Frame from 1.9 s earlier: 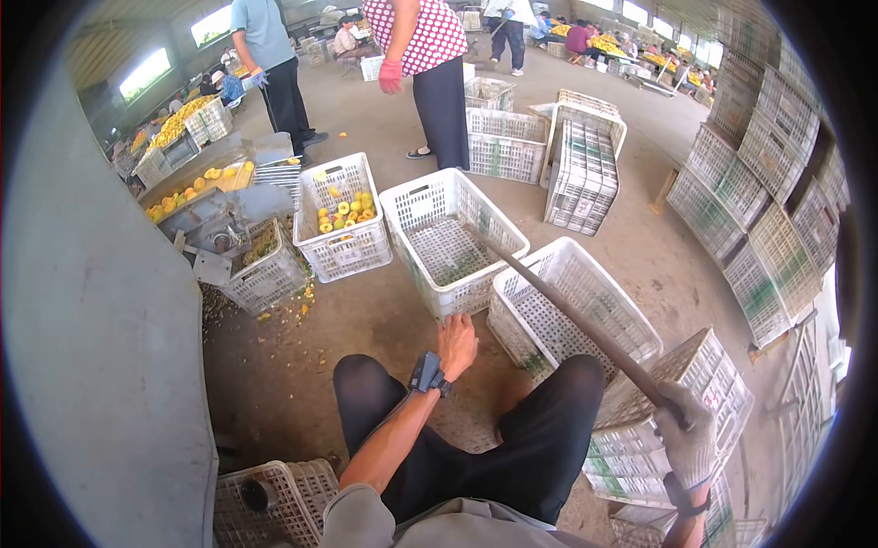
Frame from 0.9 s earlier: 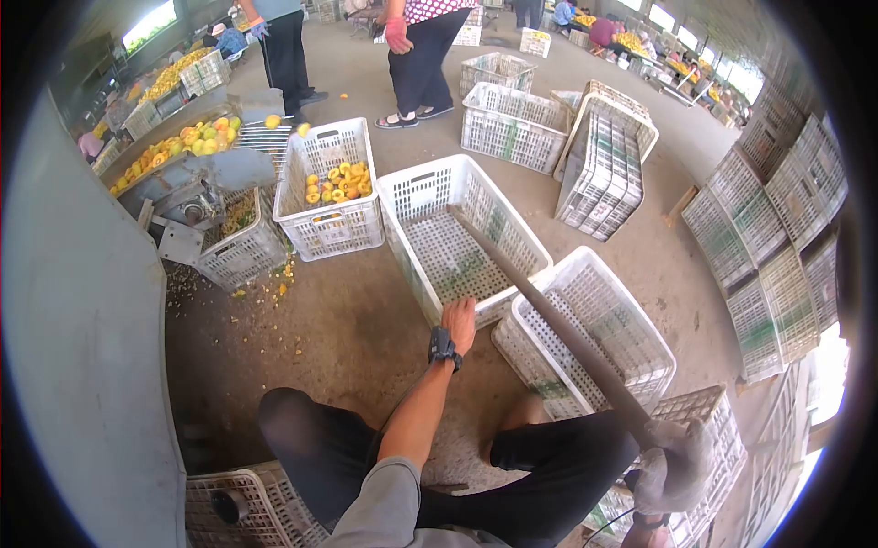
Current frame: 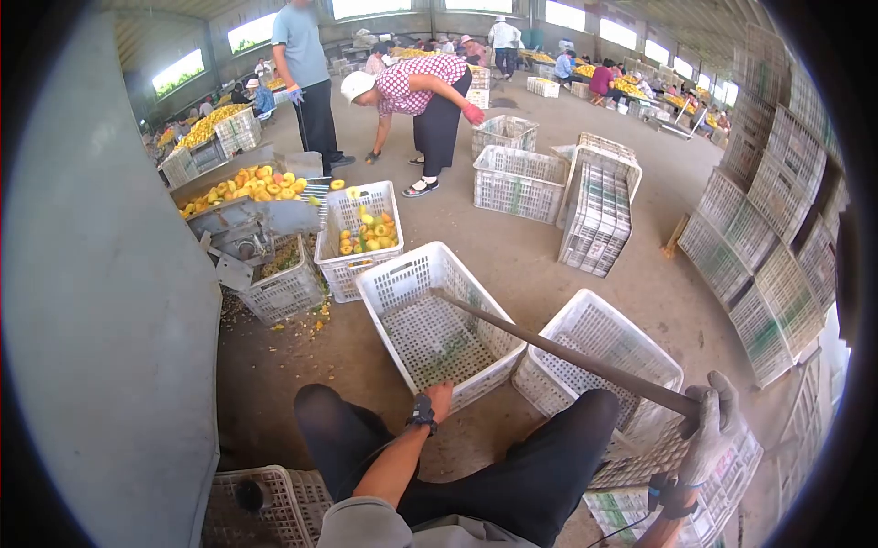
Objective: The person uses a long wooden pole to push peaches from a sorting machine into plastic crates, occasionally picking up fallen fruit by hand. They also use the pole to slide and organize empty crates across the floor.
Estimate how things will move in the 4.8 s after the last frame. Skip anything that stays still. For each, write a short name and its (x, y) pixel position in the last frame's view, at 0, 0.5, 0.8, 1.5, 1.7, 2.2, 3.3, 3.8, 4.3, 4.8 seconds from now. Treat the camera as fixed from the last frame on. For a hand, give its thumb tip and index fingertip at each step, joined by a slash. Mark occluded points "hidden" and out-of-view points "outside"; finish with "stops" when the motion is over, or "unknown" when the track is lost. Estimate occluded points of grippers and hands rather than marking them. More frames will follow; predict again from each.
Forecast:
long wooden pole: (562, 352) (557, 366) (542, 382) (499, 366) (479, 371) stops
white plastic crate: (439, 329) (408, 335) (402, 331) (397, 320) stops
left hand: (442, 398)/(444, 387) (390, 402)/(392, 396) (387, 396)/(386, 390) (471, 353)/(474, 341) (465, 360)/(466, 354) stops
right hand: (711, 390)/(712, 378) (690, 406)/(689, 394) (643, 444)/(648, 426) (659, 447)/(633, 442) (623, 493)/(602, 481) (569, 527)/(586, 498) (564, 512)/(585, 487) (558, 514)/(580, 485) (570, 507)/(576, 488) (585, 504)/(578, 485)

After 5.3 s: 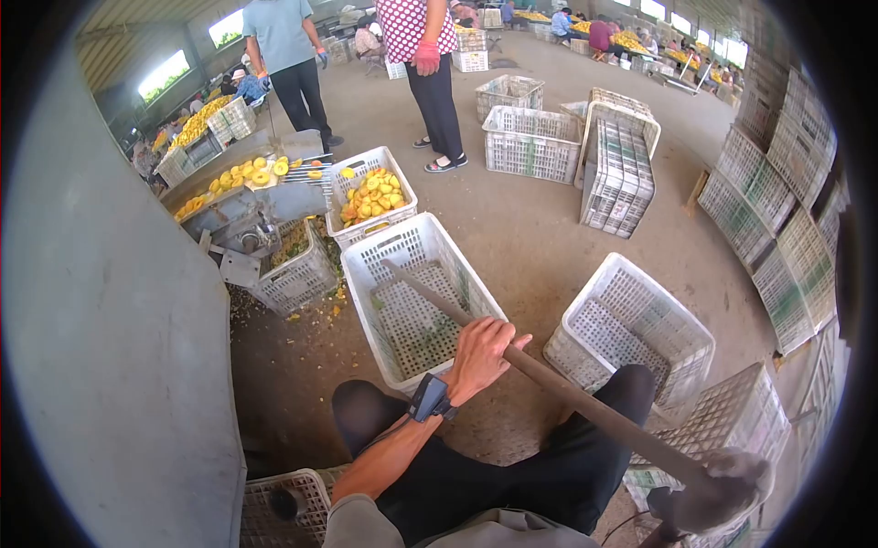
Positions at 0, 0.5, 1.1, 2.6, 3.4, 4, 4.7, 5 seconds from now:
long wooden pole: (538, 370) (536, 374) (481, 345) (496, 357) (508, 394) (527, 402) (611, 418) (589, 411)
left hand: (523, 338)/(505, 341) (522, 342)/(498, 347) (446, 306)/(429, 314) (501, 373)/(505, 364) (503, 392)/(504, 389) (456, 382)/(452, 360) (386, 382)/(411, 393) (374, 402)/(402, 410)
right hand: (742, 473)/(730, 467) (742, 471)/(761, 457) (658, 423)/(668, 397) (621, 505)/(623, 472) (626, 507)/(626, 477) (600, 478)/(612, 455) (615, 503)/(630, 494) (608, 505)/(624, 496)

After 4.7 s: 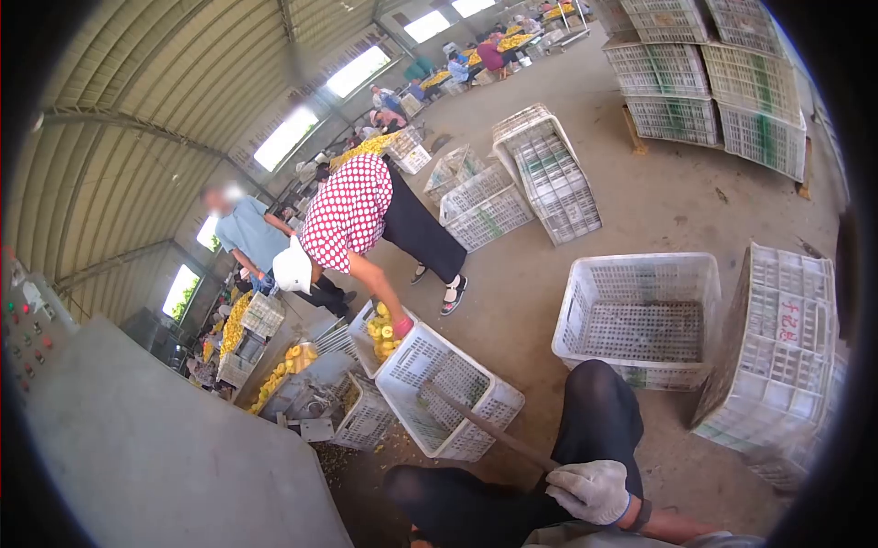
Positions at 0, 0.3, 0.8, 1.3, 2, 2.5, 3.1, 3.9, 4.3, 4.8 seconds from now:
long wooden pole: (497, 432) (478, 432) (451, 436) (438, 453) (444, 439) (430, 445) (434, 439) (461, 443) (476, 444) (458, 450)
left hand: (404, 459)/(426, 460) (398, 472)/(422, 472) (390, 466)/(413, 468) (448, 440)/(455, 412) (496, 460)/(489, 451) (494, 452)/(489, 447) (494, 455)/(487, 449) (512, 469)/(504, 448) (475, 446)/(470, 430) (474, 442)/(466, 434)
right hand: (550, 492)/(553, 482) (546, 495)/(546, 485) (537, 490)/(531, 480) (500, 499)/(487, 490) (475, 495)/(461, 483) (458, 503)/(443, 494) (470, 484)/(458, 479) (519, 505)/(509, 479) (535, 511)/(527, 489) (498, 525)/(486, 513)

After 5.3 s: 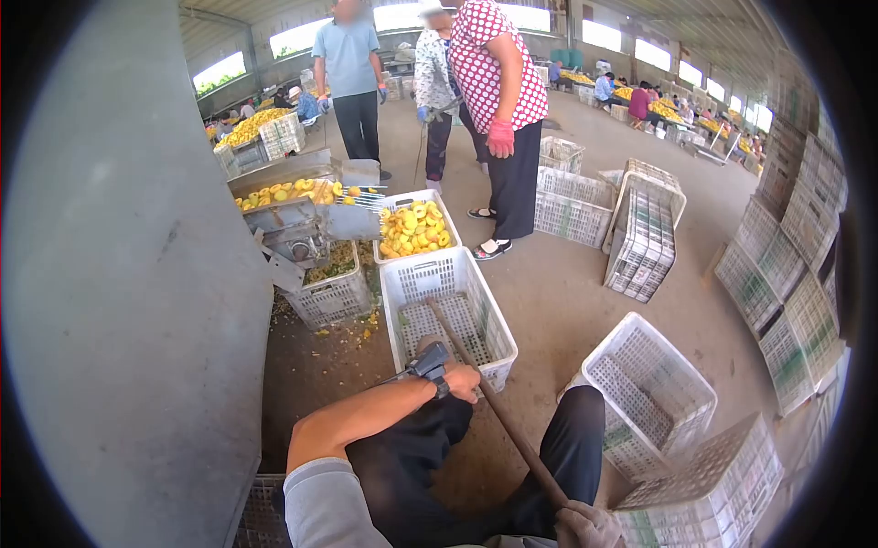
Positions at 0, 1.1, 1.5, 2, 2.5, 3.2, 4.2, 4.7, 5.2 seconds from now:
long wooden pole: (497, 406) (495, 408) (495, 327) (500, 272) (575, 305) (693, 372) (647, 344) (644, 327) (664, 347)
white plastic crate: (446, 319) (446, 319) (437, 275) (444, 248) (458, 241) stops
white plastic crate: (641, 390) (641, 390) (641, 390) (641, 390) (641, 390) (641, 390) (620, 389) (560, 379) (463, 362)
left hand: (474, 404)/(468, 389) (474, 404)/(469, 389) (489, 365)/(480, 353) (508, 390)/(505, 377) (541, 393)/(534, 382) (563, 417)/(573, 395) (587, 426)/(588, 422) (508, 397)/(510, 391) (434, 372)/(433, 362)
right hand: (563, 524)/(567, 513) (557, 518)/(560, 495) (540, 398)/(541, 378) (536, 313)/(531, 302) (619, 369)/(618, 344) (717, 464)/(722, 439) (691, 434)/(694, 409) (703, 392)/(704, 370) (727, 429)/(729, 411)

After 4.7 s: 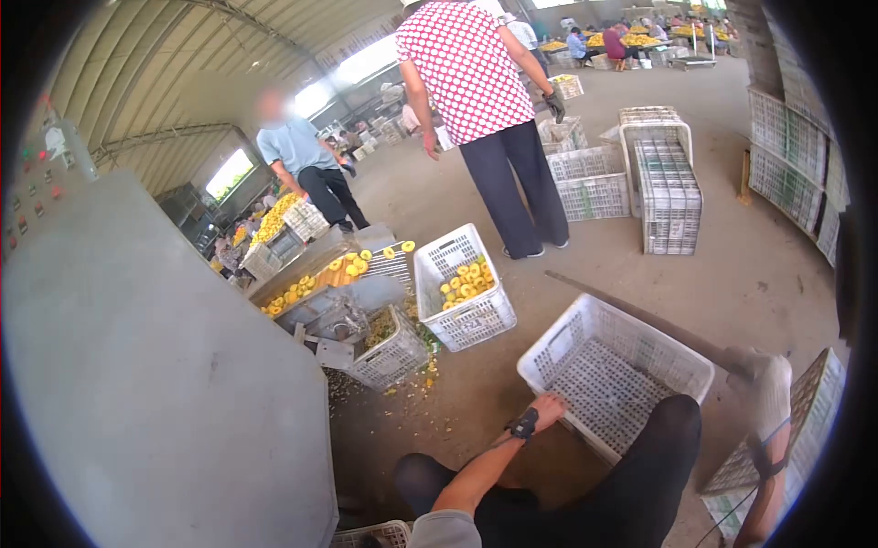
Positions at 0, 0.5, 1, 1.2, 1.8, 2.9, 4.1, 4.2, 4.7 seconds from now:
long wooden pole: (652, 325) (689, 334) (688, 366) (686, 366) (678, 373) (557, 459) (517, 467) (505, 453) (460, 444)
white plastic crate: (615, 377) (516, 388) (503, 388) (501, 379) (496, 375) stops
dirty off-white plastic crate: (590, 184) (590, 184) (590, 184) (590, 184) (590, 184) (590, 184) (590, 184) (590, 184) (612, 261)
left hand: (559, 414)/(560, 408) (485, 407)/(484, 398) (545, 441)/(534, 437) (526, 428)/(515, 424) (504, 436)/(485, 428) (435, 418)/(446, 423) (496, 539)/(479, 506) outside/(405, 533) unknown
right hand: (739, 380)/(736, 354) (780, 410)/(780, 387) (746, 461)/(756, 444) (740, 463)/(752, 443) (758, 512)/(768, 476) outside outside outside unknown

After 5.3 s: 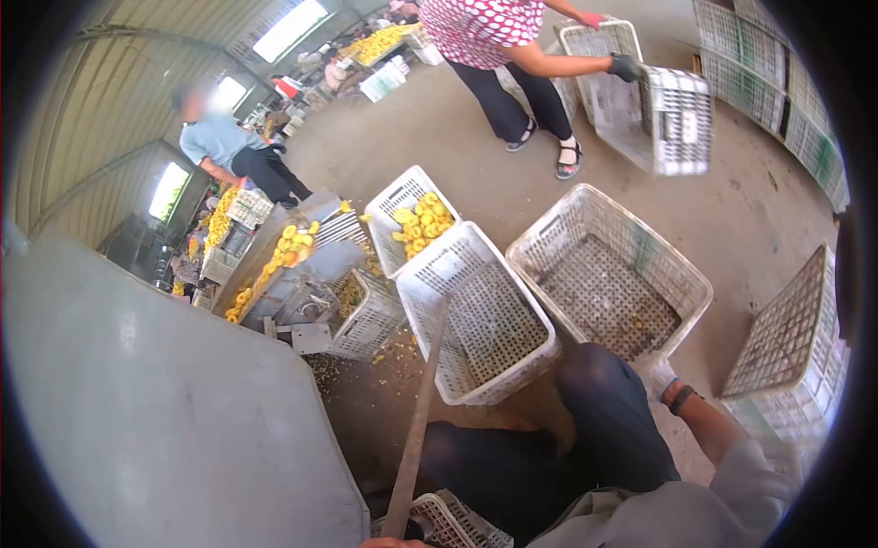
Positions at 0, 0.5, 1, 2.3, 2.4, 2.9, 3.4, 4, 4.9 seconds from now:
long wooden pole: (418, 418) (382, 428) (399, 508) (552, 397) (553, 401) (559, 396) (557, 397) (553, 399) (564, 401)
left hand: outside outside (438, 464)/(400, 473) (546, 388)/(544, 366) (547, 390)/(545, 369) (552, 389)/(548, 362) (506, 376)/(491, 372) (510, 375)/(496, 373) (511, 371)/(497, 375)
right hand: (628, 385)/(636, 376) (637, 371)/(647, 344) (555, 503)/(559, 382) (661, 512)/(661, 473) (658, 517)/(658, 479) (661, 510)/(659, 478) stops

